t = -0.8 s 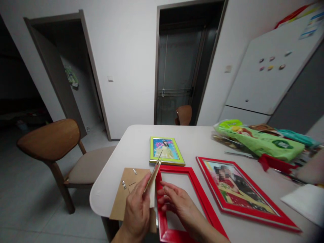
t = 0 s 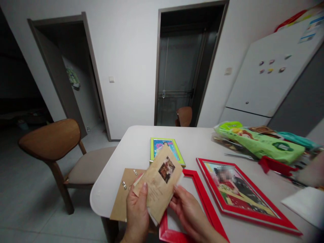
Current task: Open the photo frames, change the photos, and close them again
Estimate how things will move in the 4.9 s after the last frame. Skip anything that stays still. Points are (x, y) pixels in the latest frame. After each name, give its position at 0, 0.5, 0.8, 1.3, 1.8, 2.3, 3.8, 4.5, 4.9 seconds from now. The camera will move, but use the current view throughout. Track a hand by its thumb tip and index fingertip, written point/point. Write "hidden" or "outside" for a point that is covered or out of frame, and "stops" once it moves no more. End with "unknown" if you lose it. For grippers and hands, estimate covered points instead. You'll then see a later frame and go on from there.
red photo frame: (188, 206) (188, 206) (188, 206) (188, 206) (188, 206) (188, 206) (179, 196) stops
purple wedding photo with beige backing paper: (159, 184) (190, 202) (189, 201) (183, 199) (183, 201) hidden hidden hidden hidden
brown backing board with stand: (127, 192) (127, 192) (127, 192) (127, 192) (133, 193) (178, 197) (178, 189) (177, 192) (176, 196)
left hand: (146, 181)/(143, 171) (175, 228)/(172, 201) (180, 235)/(173, 202) (175, 223)/(177, 210) (124, 221)/(129, 197) (184, 242)/(177, 206) outside/(174, 210) outside/(175, 215) outside/(173, 223)
right hand: (173, 183)/(168, 182) (198, 185)/(188, 181) (197, 185)/(190, 177) (191, 186)/(192, 183) (137, 222)/(137, 197) (201, 226)/(191, 207) (187, 227)/(179, 227) (164, 191)/(164, 199) (172, 172)/(171, 174)

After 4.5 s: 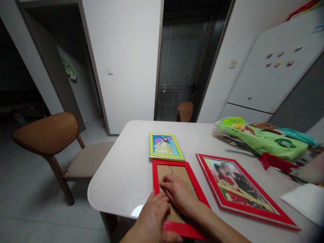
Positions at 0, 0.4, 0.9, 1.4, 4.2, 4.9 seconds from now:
red photo frame: (178, 194) (176, 194) (190, 189) (204, 183) (240, 185) (240, 185)
purple wedding photo with beige backing paper: hidden hidden hidden (207, 184) (240, 184) (240, 184)
brown backing board with stand: (177, 192) (176, 195) (176, 190) (177, 184) hidden hidden
lime green photo frame: (166, 146) (166, 146) (166, 146) (166, 146) (171, 197) (171, 198)
left hand: outside/(173, 210) outside/(171, 219) unknown
right hand: (162, 187)/(162, 195) (170, 167)/(170, 170) (189, 169)/(186, 166) (211, 187)/(201, 183) (193, 199)/(188, 186) (172, 189)/(169, 185)

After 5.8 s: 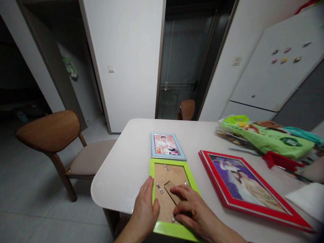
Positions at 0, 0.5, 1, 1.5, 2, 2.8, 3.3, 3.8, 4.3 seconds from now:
lime green photo frame: (174, 196) (175, 196) (174, 195) (175, 196) (181, 196) (178, 193) (178, 193) (186, 194) (186, 197)
brown backing board with stand: (172, 192) (172, 192) (172, 192) (172, 191) (146, 181) (146, 182) (130, 181) (114, 181) (114, 181)
beige printed insert paper: hidden hidden hidden hidden (151, 202) (153, 204) (153, 192) (171, 195) (186, 197)
left hand: (154, 201)/(152, 180) (153, 201)/(152, 180) (153, 201)/(151, 179) (158, 198)/(151, 178) (140, 176)/(142, 174) (137, 178)/(141, 178) unknown
right hand: (176, 219)/(173, 218) (167, 167)/(165, 166) (165, 169)/(162, 168) (180, 196)/(173, 183) (183, 176)/(182, 167) (171, 208)/(167, 196) (171, 208)/(169, 200) (189, 194)/(195, 199) (198, 182)/(195, 167)

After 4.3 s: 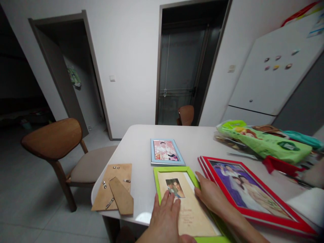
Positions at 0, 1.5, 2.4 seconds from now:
lime green photo frame: (186, 204) (173, 205) (176, 207)
beige printed insert paper: (185, 203) (161, 192) hidden
blue photo of girl in yellow dress: hidden (163, 197) (150, 185)
left hand: outside/(179, 199) (166, 177)/(165, 163) (136, 169)/(137, 162)
right hand: (197, 188)/(195, 174) (183, 180)/(184, 166) (181, 178)/(175, 170)

